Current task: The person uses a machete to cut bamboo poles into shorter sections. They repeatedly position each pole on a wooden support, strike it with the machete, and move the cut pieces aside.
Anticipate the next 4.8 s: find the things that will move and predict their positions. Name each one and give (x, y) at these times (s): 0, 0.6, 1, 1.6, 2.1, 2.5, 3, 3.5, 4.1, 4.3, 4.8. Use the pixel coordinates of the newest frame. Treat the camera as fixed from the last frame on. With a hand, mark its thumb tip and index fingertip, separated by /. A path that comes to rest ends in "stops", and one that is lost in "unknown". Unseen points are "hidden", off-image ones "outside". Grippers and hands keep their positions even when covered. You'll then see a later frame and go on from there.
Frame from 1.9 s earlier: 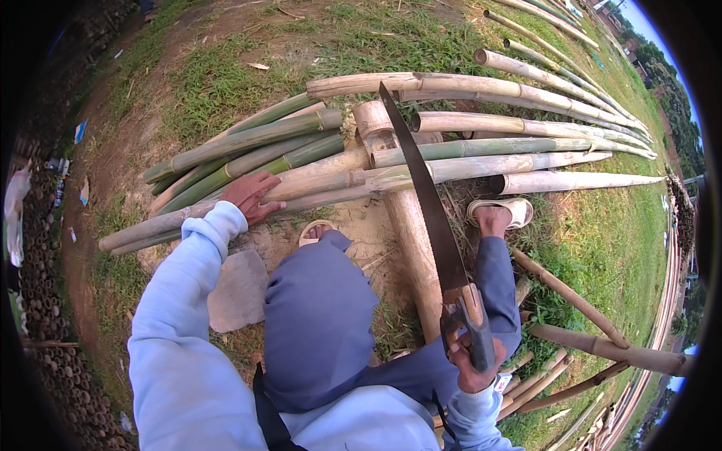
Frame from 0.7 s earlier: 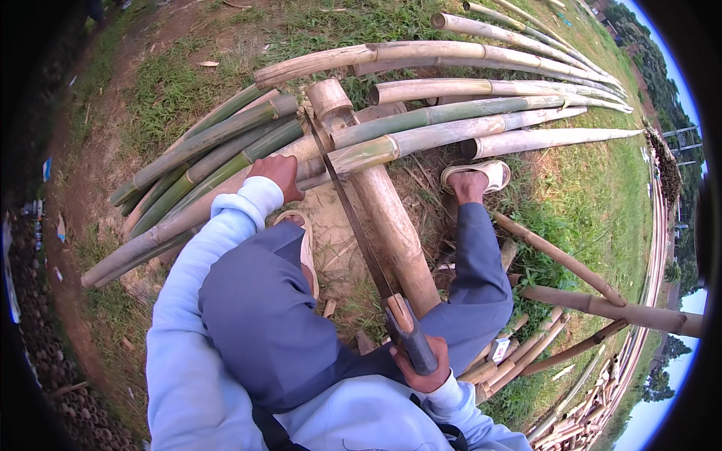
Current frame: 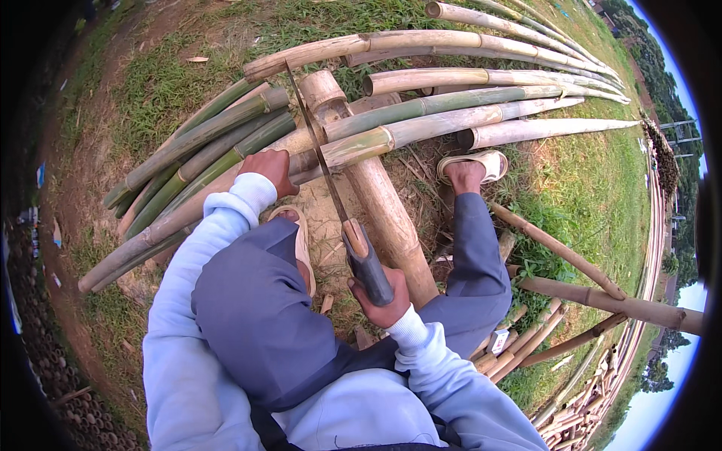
hand saw: (342, 212) (339, 219) (340, 214) (353, 253) (362, 266) (347, 232) (363, 261) (376, 281) (366, 257) (347, 216) (356, 244)
green bamboo section: (152, 251) (143, 264) stops
right hand: (354, 298)/(362, 295) (348, 294)/(357, 276) (352, 287)/(357, 273) (370, 327)/(371, 307) (382, 342)/(382, 319) (366, 307)/(366, 288) (381, 338)/(382, 315) (392, 360)/(393, 328) (388, 334)/(388, 309) (369, 296)/(371, 274) (381, 323)/(381, 298)

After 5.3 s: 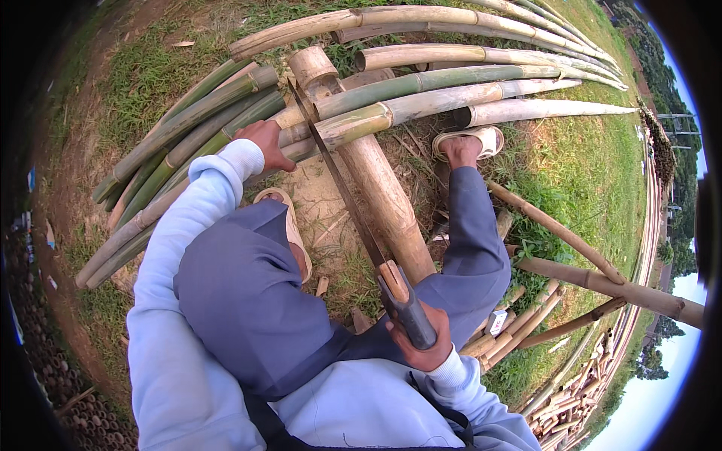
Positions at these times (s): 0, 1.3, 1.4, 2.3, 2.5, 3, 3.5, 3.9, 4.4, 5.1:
hand saw: (370, 242) (346, 186) (345, 186) (381, 256) (352, 193) (339, 173) (339, 174) (387, 265) (390, 269) (374, 238)
green bamboo section: (135, 245) (157, 221) (162, 220) (171, 221) (172, 217) (168, 217) (167, 219) (168, 214) (168, 222) (163, 226)
thin brown bamboo stick: (173, 197) (183, 168) (179, 142) stops
left hand: (288, 168)/(268, 146) (277, 146)/(255, 133) (286, 169)/(258, 142) (273, 175)/(257, 156) (278, 180)/(262, 160) stops
right hand: (390, 323)/(389, 295) (364, 267)/(369, 246) (362, 267)/(369, 249) (400, 332)/(401, 308) (379, 280)/(382, 264) (352, 249)/(360, 227) (354, 251)/(362, 226) (424, 352)/(426, 333) (420, 353)/(425, 339) (403, 312)/(403, 298)

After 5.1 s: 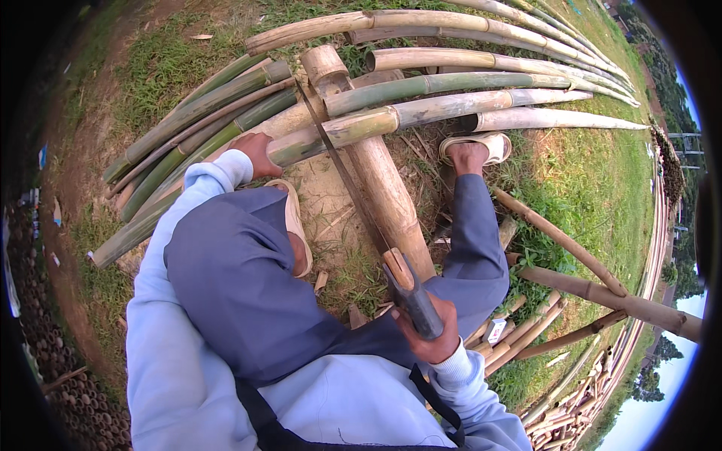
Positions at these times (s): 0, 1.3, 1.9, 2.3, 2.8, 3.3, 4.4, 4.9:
hand saw: (373, 232) (337, 152) (355, 188) (365, 207) (389, 255) (377, 244) (343, 162) (342, 164)
green bamboo section: (169, 207) (183, 203) (181, 198) (185, 209) (183, 204) (177, 204) (184, 200) (182, 200)
right hand: (398, 308)/(399, 294) (345, 220)/(354, 208) (372, 267)/(379, 248) (386, 284)/(391, 269) (411, 340)/(417, 328) (394, 328)/(400, 314) (359, 240)/(364, 233) (359, 244)/(364, 234)

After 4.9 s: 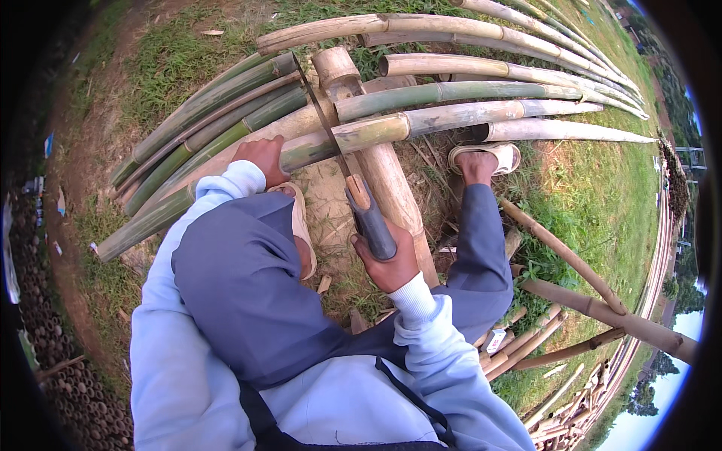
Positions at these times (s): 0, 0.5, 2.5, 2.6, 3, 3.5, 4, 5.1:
hand saw: (344, 169) (346, 178) (385, 265) (384, 263) (369, 244) (372, 242) (375, 269) (357, 212)
left hand: (282, 171)/(273, 146) (281, 174)/(273, 149) (284, 182)/(271, 158) stops
right hand: (360, 250)/(365, 240) (366, 266)/(369, 252) (389, 331)/(394, 306) (394, 340)/(400, 315) (386, 330)/(388, 303) (387, 325)/(390, 298) (385, 338)/(389, 312) (373, 288)/(376, 272)

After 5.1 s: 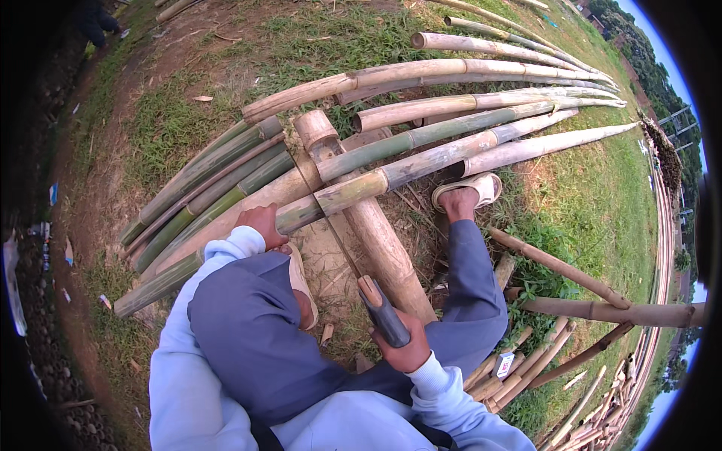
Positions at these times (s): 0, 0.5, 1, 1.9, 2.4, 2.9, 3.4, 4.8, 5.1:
hand saw: (351, 264) (356, 262) (342, 237) (364, 283) (355, 257) (341, 230) (346, 242) (338, 239) (370, 292)
long pale bamboo pole: (399, 173) (396, 173) (397, 176) (389, 176) (393, 178) (399, 180) (396, 179) (389, 175) (384, 175)
green bamboo section: (190, 267) (195, 263) (194, 263) (191, 267) (198, 262) (195, 262) (197, 264) (204, 273) (207, 277)
right hand: (371, 330)/(373, 316) (375, 328)/(377, 312) (363, 302)/(364, 289) (382, 346)/(382, 327) (374, 322)/(375, 308) (361, 299)/(366, 289) (361, 300)/(370, 298) (351, 299)/(358, 286) (390, 359)/(392, 341)

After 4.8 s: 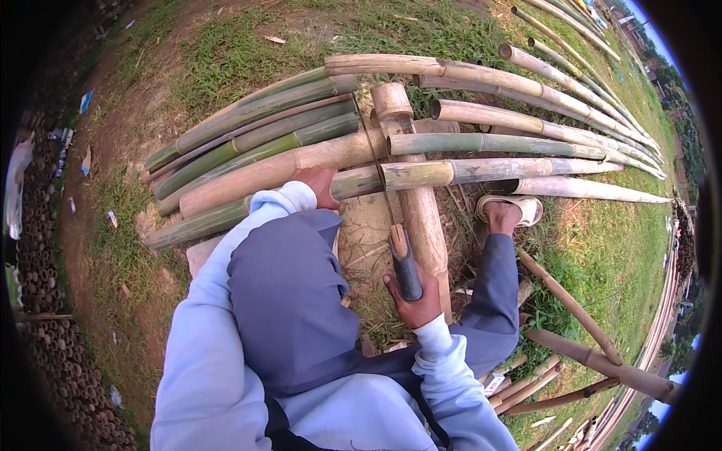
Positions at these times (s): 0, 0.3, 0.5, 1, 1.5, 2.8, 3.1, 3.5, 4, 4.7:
hand saw: (390, 216) (408, 278) (389, 199) (396, 238) (391, 225) (448, 228) (464, 229) (558, 263) (583, 312) (590, 302)
long pale bamboo pole: (467, 170) (463, 169) (470, 172) (465, 170) (490, 177) (511, 169) (511, 169) (546, 180) (547, 180) (473, 174)
green bamboo section: (231, 215) (233, 221) (236, 216) (231, 221) (228, 214) (232, 147) (236, 146) (257, 136) stops
left hand: (334, 206)/(330, 178) (329, 209)/(327, 185) (335, 207)/(334, 181) (329, 211)/(328, 184) (334, 208)/(332, 175) (312, 140)/(305, 111) (329, 135)/(328, 110) (428, 175)/(424, 145) (411, 186)/(409, 156) (288, 189)/(291, 160)
right hand: (387, 281)/(397, 269) (410, 350)/(416, 333) (389, 261)/(395, 256) (400, 306)/(405, 295) (389, 294)/(394, 284) (433, 315)/(442, 308) (441, 318)/(446, 320) (514, 340)/(508, 347) (536, 370)/(530, 375) (542, 364)/(540, 364)

